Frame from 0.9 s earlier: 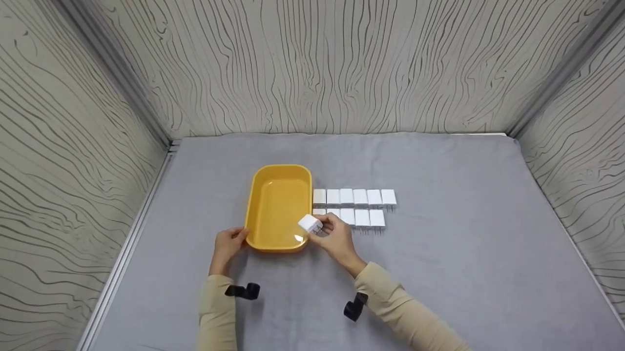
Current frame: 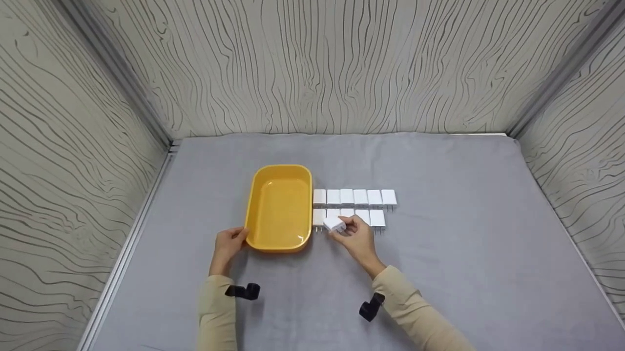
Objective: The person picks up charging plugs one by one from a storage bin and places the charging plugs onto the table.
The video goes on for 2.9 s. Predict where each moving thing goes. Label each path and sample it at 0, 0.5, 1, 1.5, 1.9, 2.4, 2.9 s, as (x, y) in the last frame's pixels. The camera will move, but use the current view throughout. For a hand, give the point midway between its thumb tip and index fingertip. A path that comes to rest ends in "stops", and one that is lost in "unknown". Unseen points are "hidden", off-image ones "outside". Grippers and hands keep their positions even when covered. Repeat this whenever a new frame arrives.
white charging plug: (334, 223) (352, 222) (365, 222) (382, 219) (390, 219) stops
right hand: (343, 236) (360, 235) (374, 234) (389, 232) (398, 232) stops

